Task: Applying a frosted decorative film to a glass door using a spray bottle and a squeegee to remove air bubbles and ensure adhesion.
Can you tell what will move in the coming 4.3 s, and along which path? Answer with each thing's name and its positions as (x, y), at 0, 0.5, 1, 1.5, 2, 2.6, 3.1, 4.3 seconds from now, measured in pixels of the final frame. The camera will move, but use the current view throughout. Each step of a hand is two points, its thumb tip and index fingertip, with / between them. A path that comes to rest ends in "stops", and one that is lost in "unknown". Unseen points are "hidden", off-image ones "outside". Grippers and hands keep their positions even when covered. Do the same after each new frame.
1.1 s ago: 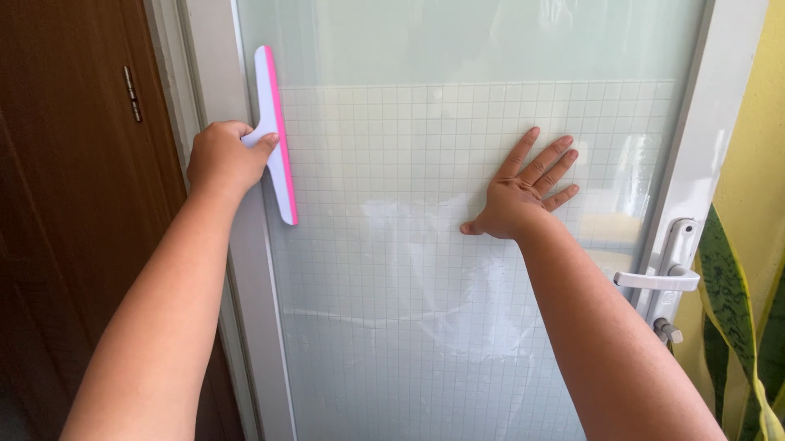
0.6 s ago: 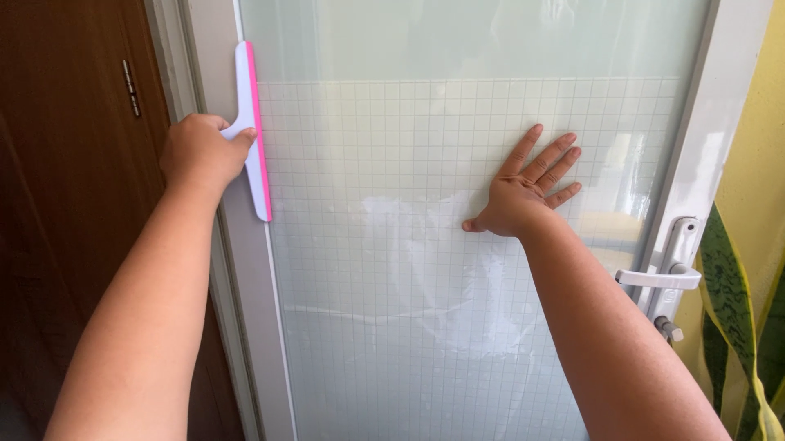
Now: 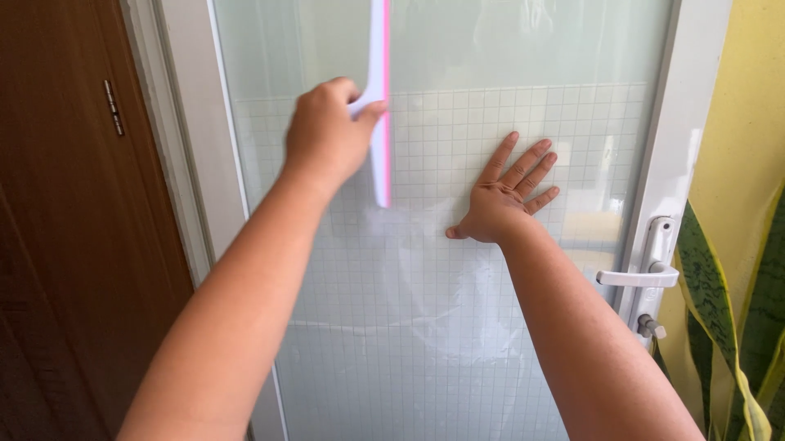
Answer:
white squeegee with pink blade: (378, 104) (463, 101) (423, 100) (369, 109) (339, 113) (248, 124) (229, 121) (456, 199)
left hand: (379, 105)/(344, 117) (458, 103)/(433, 113) (420, 107)/(386, 112) (368, 115)/(322, 119) (337, 117)/(288, 125) (244, 134)/(223, 137) (223, 126)/(210, 138) (456, 208)/(441, 216)
right hand: (445, 236)/(514, 141) (446, 232)/(513, 140) (445, 234)/(514, 140) (444, 235)/(513, 140) (444, 235)/(512, 141) (448, 241)/(516, 142) (449, 241)/(518, 143) (464, 255)/(511, 142)

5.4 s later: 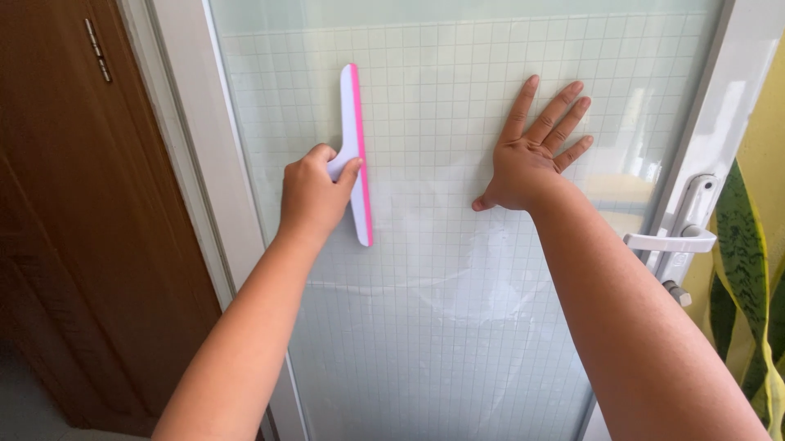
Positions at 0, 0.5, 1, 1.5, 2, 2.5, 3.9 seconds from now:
white squeegee with pink blade: (353, 154) (288, 158) (250, 160) (240, 159) (236, 159) (236, 160) (255, 82)
left hand: (356, 160)/(325, 182) (290, 164)/(258, 187) (254, 165)/(229, 191) (245, 165)/(223, 182) (242, 164)/(218, 184) (238, 167)/(222, 177) (257, 84)/(237, 103)

